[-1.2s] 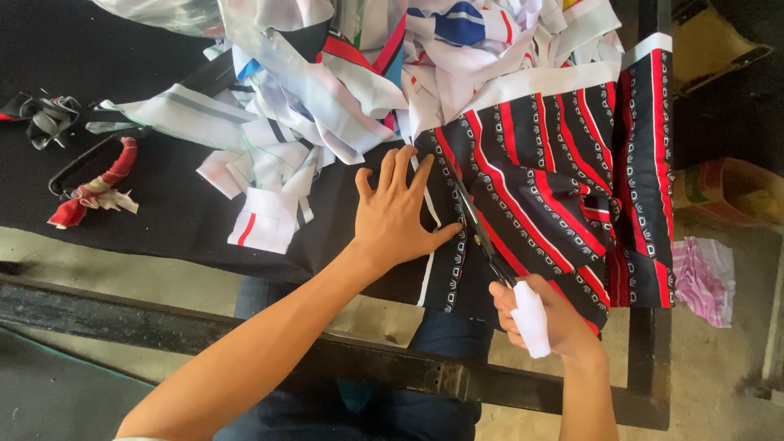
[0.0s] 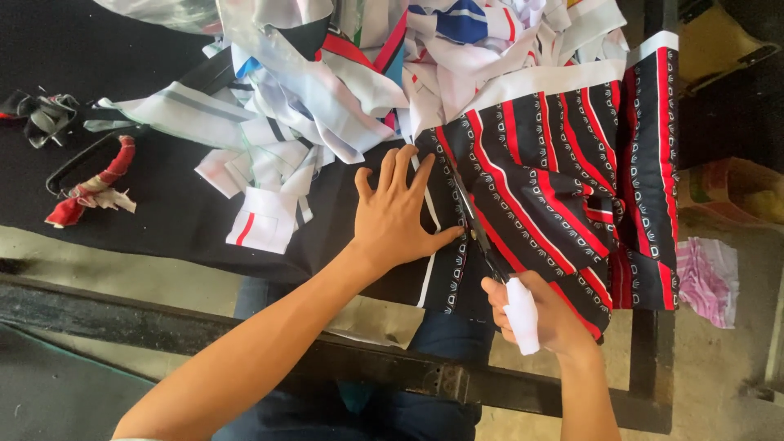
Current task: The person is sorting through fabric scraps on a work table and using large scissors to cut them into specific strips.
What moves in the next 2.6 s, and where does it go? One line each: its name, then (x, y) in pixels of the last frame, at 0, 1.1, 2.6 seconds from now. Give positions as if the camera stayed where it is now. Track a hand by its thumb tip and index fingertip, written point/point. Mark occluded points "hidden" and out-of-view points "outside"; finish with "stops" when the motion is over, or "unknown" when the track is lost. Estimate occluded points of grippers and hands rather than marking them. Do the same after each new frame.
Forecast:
left hand: (455, 229)/(430, 159) (431, 192)/(413, 184) (444, 185)/(407, 148)
right hand: (506, 278)/(514, 304) (491, 268)/(500, 294) (486, 270)/(488, 309)

